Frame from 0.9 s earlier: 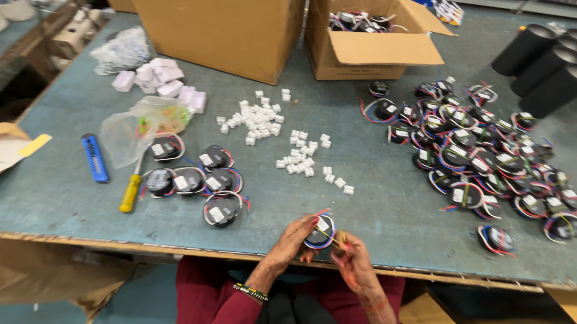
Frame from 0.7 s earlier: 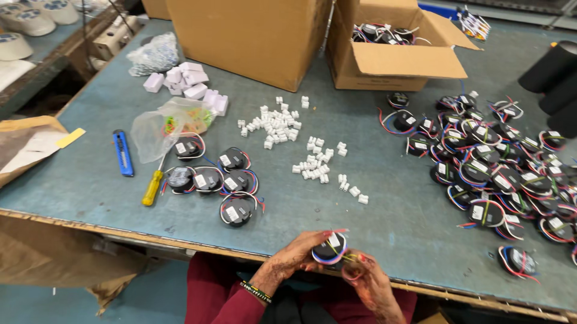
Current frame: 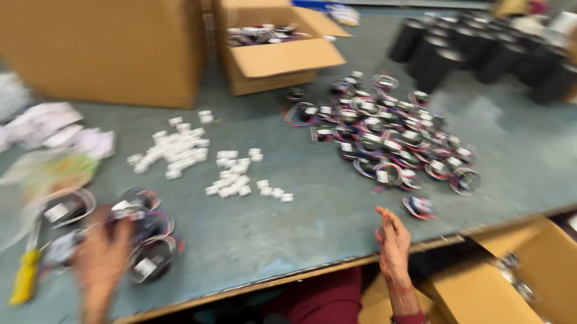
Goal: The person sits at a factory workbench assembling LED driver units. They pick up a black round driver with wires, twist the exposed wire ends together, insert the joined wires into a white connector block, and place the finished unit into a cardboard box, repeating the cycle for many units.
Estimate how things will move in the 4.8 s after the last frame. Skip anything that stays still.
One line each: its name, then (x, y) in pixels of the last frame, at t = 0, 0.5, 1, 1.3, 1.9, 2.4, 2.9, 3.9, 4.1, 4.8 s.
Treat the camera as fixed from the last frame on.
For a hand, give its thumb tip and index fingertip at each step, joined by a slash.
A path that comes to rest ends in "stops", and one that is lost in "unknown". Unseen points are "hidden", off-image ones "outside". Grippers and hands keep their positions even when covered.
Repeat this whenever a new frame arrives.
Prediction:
black round LED driver with wires: (119, 217) (76, 212) stops
black round LED driver with wires: (418, 207) (405, 208) (269, 238) (275, 237) (278, 245) (88, 213) (98, 213) stops
black round LED driver with wires: (389, 175) (389, 175) (389, 175) (389, 175) (389, 175) (389, 175) (389, 174) (281, 241) (287, 239) (109, 210)
bunch of yellow and orange rubber bands: (385, 214) (417, 212) (289, 232) (291, 241) (345, 219) (402, 223) (407, 175) (295, 233) (306, 220) (346, 219)
left hand: (134, 215)/(111, 203) (175, 226)/(164, 215) (269, 239)/(267, 225) (280, 244)/(269, 224) (274, 238)/(278, 229) (115, 218)/(85, 201) (142, 245)/(126, 236) (282, 243)/(279, 229) (288, 239)/(282, 226) (133, 199)/(117, 194)
right hand: (386, 216)/(379, 213) (389, 211)/(407, 204) (283, 244)/(282, 226) (289, 247)/(292, 238) (351, 203)/(343, 217) (413, 205)/(403, 217) (387, 172)/(397, 173) (292, 238)/(293, 231) (302, 232)/(305, 220) (356, 202)/(345, 205)

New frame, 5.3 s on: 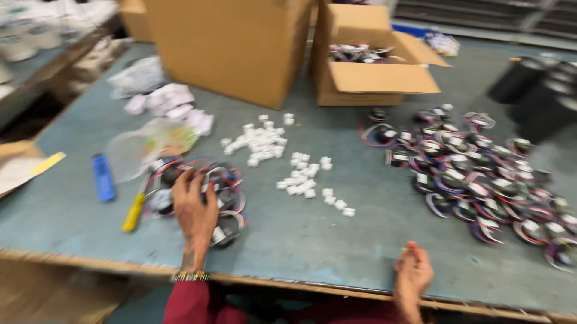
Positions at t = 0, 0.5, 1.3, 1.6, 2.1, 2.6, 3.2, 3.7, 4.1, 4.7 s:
black round LED driver with wires: (200, 183) (215, 180) stops
black round LED driver with wires: (452, 180) (452, 180) (452, 180) (452, 180) (455, 182) (321, 239) (329, 251) (329, 249) stops
bunch of yellow and orange rubber bands: (405, 253) (496, 245) (464, 177) (452, 177) (390, 214) (333, 248) (344, 250) (342, 252) stops
left hand: (213, 184)/(204, 172) (287, 236)/(285, 225) (284, 232)/(285, 225) (285, 232)/(286, 225) (290, 231)/(291, 224) (320, 232)/(317, 212) (338, 256)/(315, 217) (339, 256)/(329, 227) (344, 260)/(331, 222) (344, 256)/(334, 235)
right hand: (411, 242)/(405, 243) (519, 232)/(501, 238) (453, 168)/(464, 165) (433, 174)/(450, 167) (435, 181)/(454, 173) (324, 249)/(326, 234) (341, 250)/(341, 252) (347, 256)/(345, 250) (343, 260)/(342, 248) (346, 260)/(341, 248)

